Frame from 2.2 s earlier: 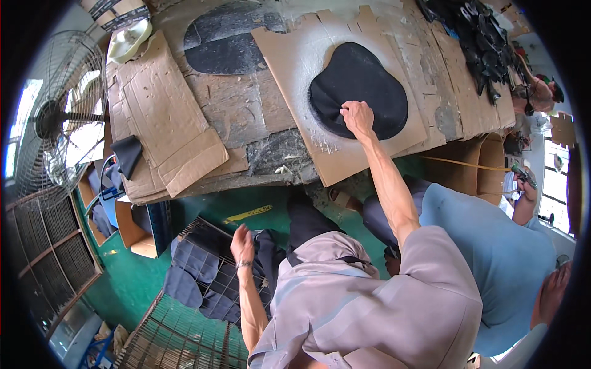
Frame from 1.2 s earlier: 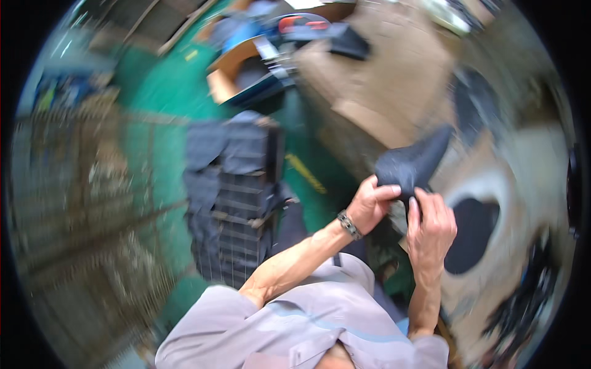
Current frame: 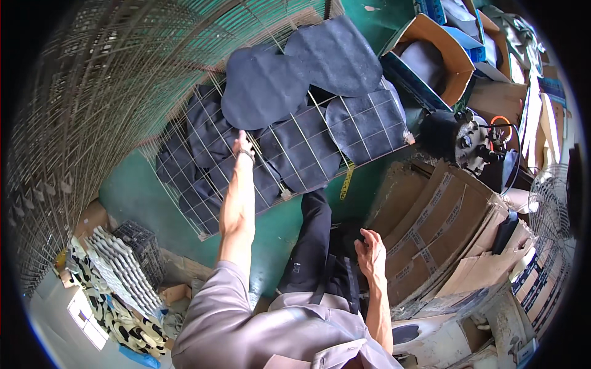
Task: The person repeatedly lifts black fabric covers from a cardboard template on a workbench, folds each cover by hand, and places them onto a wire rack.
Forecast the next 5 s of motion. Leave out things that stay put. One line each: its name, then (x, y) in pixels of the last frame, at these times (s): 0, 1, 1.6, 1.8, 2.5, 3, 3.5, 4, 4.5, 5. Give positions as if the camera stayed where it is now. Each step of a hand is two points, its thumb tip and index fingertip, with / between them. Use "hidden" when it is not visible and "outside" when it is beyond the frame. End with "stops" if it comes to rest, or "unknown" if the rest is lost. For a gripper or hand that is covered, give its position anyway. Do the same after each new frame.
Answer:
black fabric cover: (398, 343) (398, 343) (398, 343) (398, 343) (414, 357) (437, 359) (314, 244) (192, 142) (215, 140) (215, 140)
left hand: (239, 129)/(245, 135) (357, 211)/(355, 200) (372, 246)/(371, 236) (384, 274)/(384, 262) (398, 329)/(400, 322) (423, 356)/(427, 351) (302, 262)/(305, 258) (186, 157)/(185, 144) (242, 174)/(243, 177) (293, 213)/(293, 204)
right hand: (358, 243)/(364, 230) (380, 309)/(383, 306) (390, 326)/(390, 326) (394, 332)/(394, 334) (408, 363)/(406, 362) (418, 363)/(421, 363) (360, 323)/(370, 314) (340, 279)/(345, 269) (329, 272)/(333, 261) (355, 297)/(365, 289)

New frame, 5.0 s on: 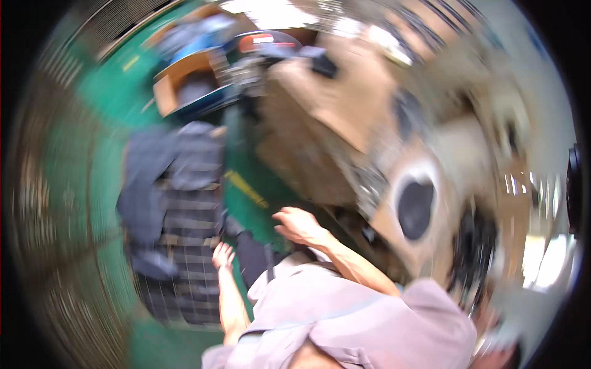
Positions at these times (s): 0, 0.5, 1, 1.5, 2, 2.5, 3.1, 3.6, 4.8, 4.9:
black fabric cover: (416, 208) (416, 208) (416, 208) (418, 206) (450, 182) (364, 186) (198, 312) (152, 327) (161, 305) (161, 305)
left hand: (224, 245)/(222, 241) (229, 216)/(224, 213) (329, 199)/(323, 193) (400, 214)/(401, 210) (406, 199)/(403, 200) (349, 196)/(351, 189) (210, 318)/(201, 315) (158, 332)/(155, 334) (214, 264)/(205, 267) (221, 263)/(209, 263)
right hand: (279, 229)/(278, 217) (353, 219)/(355, 214) (391, 213)/(394, 213) (404, 208)/(406, 207) (461, 189)/(461, 190) (375, 202)/(377, 196) (226, 300)/(213, 294) (222, 269)/(214, 264) (274, 251)/(271, 242) (281, 246)/(279, 237)

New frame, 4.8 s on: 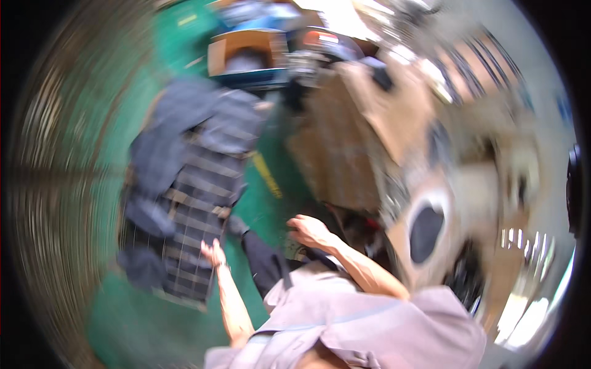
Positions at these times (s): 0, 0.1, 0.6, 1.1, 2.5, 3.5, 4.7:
black fabric cover: (426, 233) (426, 233) (426, 233) (426, 233) (307, 211) (175, 285) (184, 285)
left hand: (215, 238)/(203, 241) (225, 239)/(210, 237) (247, 195)/(234, 186) (375, 205)/(370, 199) (305, 224)/(306, 218) (197, 304)/(190, 302) (232, 245)/(221, 240)
right hand: (293, 234)/(291, 224) (302, 230)/(302, 221) (367, 222)/(367, 220) (413, 227)/(415, 229) (354, 225)/(353, 219) (190, 292)/(183, 290) (321, 230)/(319, 222)

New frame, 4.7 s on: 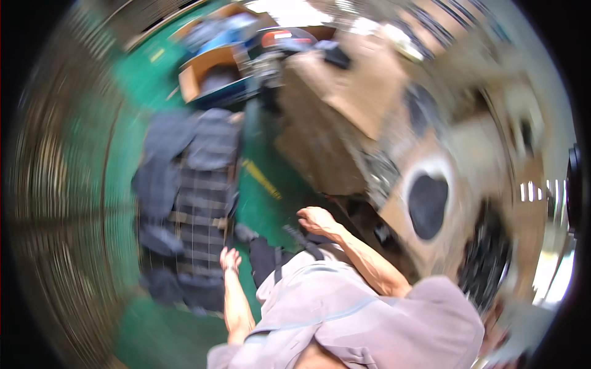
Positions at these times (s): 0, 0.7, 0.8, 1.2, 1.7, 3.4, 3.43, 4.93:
black fabric cover: (428, 206) (428, 206) (428, 206) (428, 199) (430, 195) (195, 251) (193, 250) hidden
left hand: (233, 250)/(225, 247) (274, 196)/(273, 189) (294, 191)/(294, 182) (403, 201)/(408, 197) (404, 201)/(403, 195) (190, 269)/(182, 269) (192, 270)/(183, 270) (230, 237)/(230, 234)
right hand: (301, 221)/(300, 214) (403, 201)/(406, 200) (413, 198)/(418, 199) (414, 201)/(414, 203) (439, 201)/(437, 205) (203, 249)/(200, 245) (203, 250)/(199, 246) (319, 212)/(319, 205)

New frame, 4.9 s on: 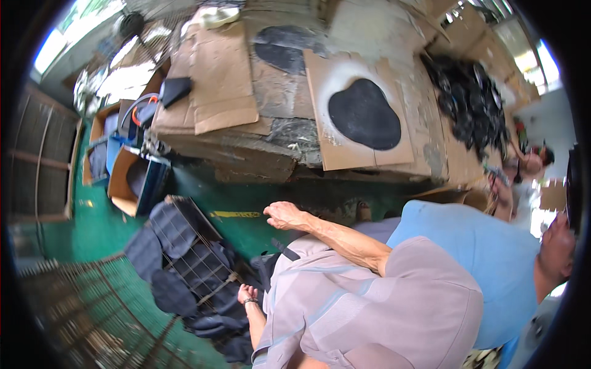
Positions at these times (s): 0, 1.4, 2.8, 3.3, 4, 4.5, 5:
black fabric cover: (364, 115) (373, 77) (178, 307) (201, 266) stops
left hand: (244, 285)/(243, 281) (345, 126)/(339, 128) (192, 301)/(187, 298) (233, 259)/(231, 256) (241, 276)/(245, 274) (233, 244)/(231, 240) (281, 179)/(280, 172)
right hand: (271, 221)/(268, 213) (387, 82)/(388, 84) (183, 284)/(178, 284) (218, 250)/(209, 252) (259, 232)/(254, 227) (312, 163)/(313, 159) (347, 132)/(351, 129)

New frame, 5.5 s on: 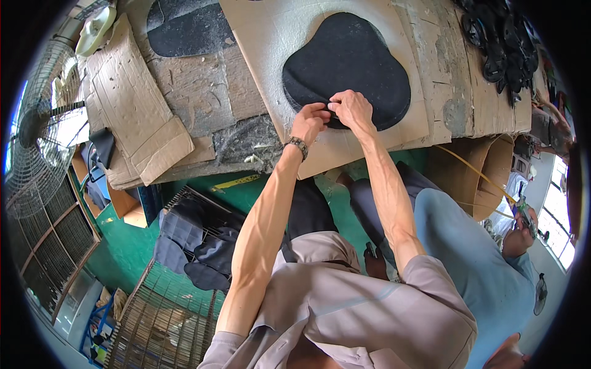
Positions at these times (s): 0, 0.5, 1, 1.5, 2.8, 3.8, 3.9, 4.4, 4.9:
black fabric cover: (346, 72) (369, 0) (148, 168) (180, 271) (177, 241) (177, 241) (177, 241) hidden hidden
wire rack shelf: (166, 321) (166, 321) (166, 321) (166, 321) (193, 334) (225, 271) (211, 252) stops
left hand: (321, 121)/(323, 105) (318, 112)/(318, 101) (149, 193)/(162, 164) (184, 269)/(179, 264) (188, 308)/(185, 313) (242, 259)/(239, 254) (234, 254)/(230, 252) (237, 253)/(235, 248) (294, 162)/(299, 143)
right hand: (332, 104)/(334, 101) outside (166, 178)/(162, 170) (192, 265)/(185, 256) (213, 245)/(211, 237) (230, 231)/(228, 222) (234, 227)/(232, 216) (286, 138)/(293, 132) (331, 102)/(335, 100)

